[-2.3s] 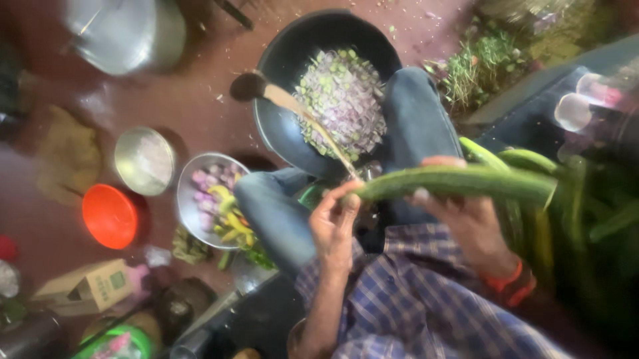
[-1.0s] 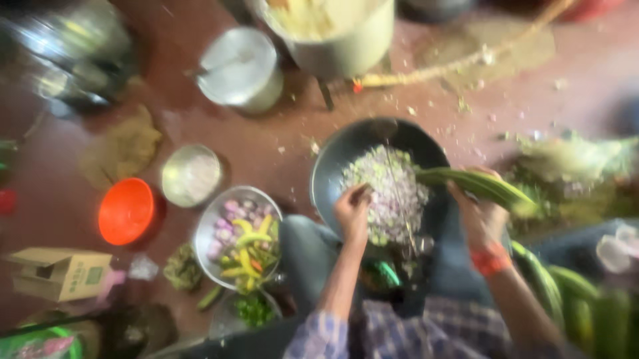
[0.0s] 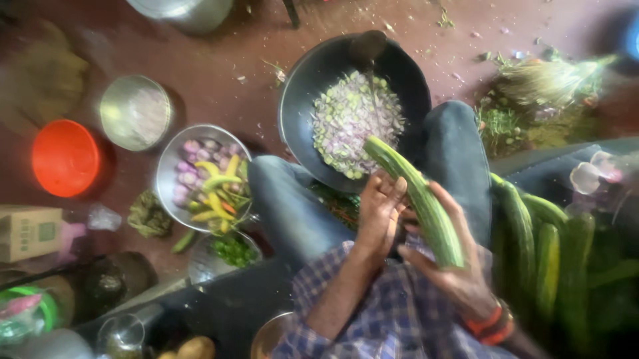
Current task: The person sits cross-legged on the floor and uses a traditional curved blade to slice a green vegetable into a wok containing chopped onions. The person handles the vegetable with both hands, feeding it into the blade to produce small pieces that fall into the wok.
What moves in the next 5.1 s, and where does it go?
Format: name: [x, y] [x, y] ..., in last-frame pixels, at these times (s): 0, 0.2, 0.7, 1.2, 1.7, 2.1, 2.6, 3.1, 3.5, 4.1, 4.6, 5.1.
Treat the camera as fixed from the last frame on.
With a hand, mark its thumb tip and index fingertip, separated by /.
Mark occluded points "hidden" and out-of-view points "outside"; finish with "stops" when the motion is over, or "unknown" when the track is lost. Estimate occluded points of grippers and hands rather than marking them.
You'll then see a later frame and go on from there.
long green gourd: [419, 197] [410, 196] [408, 193] [399, 193] [393, 183] [387, 162] [386, 135] [386, 117] [384, 109] [382, 111] [462, 186] [456, 139]
left hand: [403, 180]/[400, 165] [408, 184]/[392, 164] [409, 209]/[385, 173] [404, 254]/[387, 203] [400, 250]/[385, 198] [388, 218]/[376, 178] [388, 182]/[378, 149] [374, 154]/[374, 130] [371, 141]/[371, 120] [357, 139]/[372, 119] [382, 193]/[347, 157] [388, 172]/[382, 153]
right hand: [402, 251]/[431, 187] [414, 266]/[432, 200] [413, 234]/[418, 196] [406, 267]/[415, 197] [414, 253]/[410, 188] [405, 222]/[405, 165] [398, 186]/[403, 141] [386, 162]/[398, 123] [383, 148]/[394, 112] [375, 159]/[393, 113] [495, 196]/[497, 172] [415, 166]/[432, 129]

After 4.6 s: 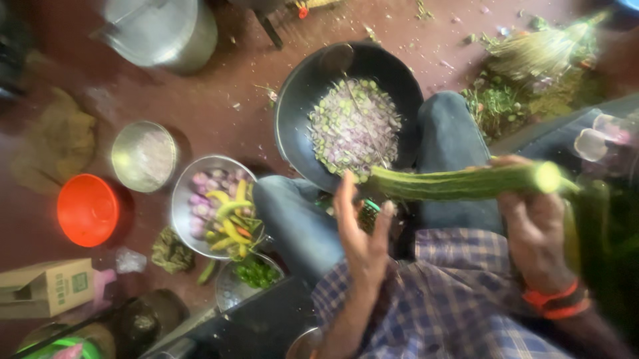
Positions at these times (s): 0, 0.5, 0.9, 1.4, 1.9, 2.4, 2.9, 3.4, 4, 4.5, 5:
long green gourd: [464, 182] [450, 136] [443, 105] [445, 102] [444, 116] [441, 103] [440, 117] [440, 124] [440, 126] [431, 146] [430, 130]
left hand: [385, 204]/[345, 173] [389, 180]/[380, 162] [376, 158]/[368, 145] [377, 159]/[374, 154] [372, 161]/[370, 156] [370, 149]/[369, 148] [372, 166]/[370, 162] [376, 168]/[373, 163] [375, 169]/[373, 164] [364, 180]/[360, 175] [370, 174]/[365, 170]
right hand: [500, 188]/[497, 163] [414, 170]/[425, 129] [400, 145]/[417, 108] [404, 139]/[422, 106] [402, 151]/[421, 123] [399, 135]/[422, 102] [399, 152]/[417, 125] [403, 156]/[412, 134] [399, 158]/[410, 140] [396, 170]/[407, 149] [397, 161]/[403, 147]

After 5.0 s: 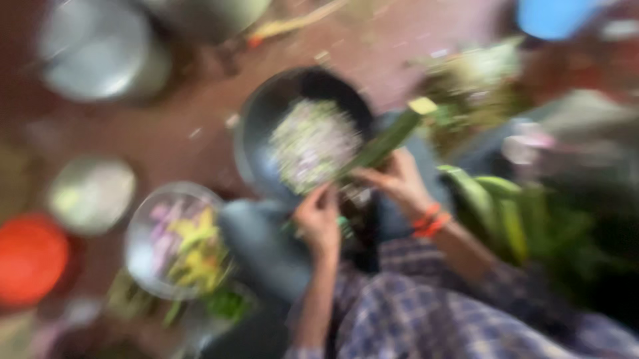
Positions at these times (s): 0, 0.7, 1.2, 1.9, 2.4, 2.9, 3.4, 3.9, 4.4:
long green gourd: [384, 143] [386, 125] [393, 141] [388, 142] [393, 139] [384, 111] [388, 147] [383, 138] [387, 156]
left hand: [333, 187]/[329, 184] [335, 165]/[332, 164] [342, 182]/[339, 178] [339, 180]/[338, 177] [337, 176]/[335, 172] [330, 157]/[329, 155] [344, 181]/[341, 176] [335, 168]/[333, 166] [343, 189]/[341, 185]
right hand: [356, 173]/[361, 160] [355, 150]/[374, 126] [364, 167]/[377, 149] [362, 164]/[371, 153] [363, 163]/[370, 147] [352, 137]/[362, 122] [365, 167]/[375, 151] [355, 155]/[369, 134] [365, 173]/[371, 163]

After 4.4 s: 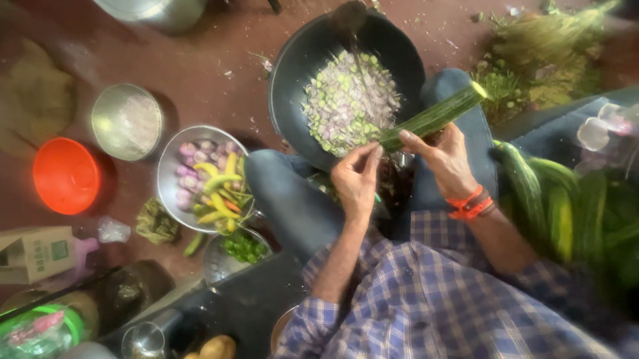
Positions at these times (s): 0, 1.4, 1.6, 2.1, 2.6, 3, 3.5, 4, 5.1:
long green gourd: [434, 118] [423, 120] [422, 116] [426, 107] [425, 113] [426, 109] [428, 125] [433, 95] [417, 124]
left hand: [379, 148]/[376, 144] [377, 143]/[373, 140] [377, 143]/[374, 138] [375, 134]/[372, 131] [375, 139]/[375, 135] [378, 135]/[376, 132] [380, 147]/[378, 144] [364, 126]/[362, 124] [377, 146]/[374, 142]
right hand: [407, 134]/[415, 123] [402, 140]/[406, 123] [403, 137]/[402, 128] [404, 124]/[406, 111] [406, 128]/[416, 110] [406, 123]/[420, 106] [409, 136]/[418, 124] [408, 109]/[424, 90] [400, 136]/[413, 116]

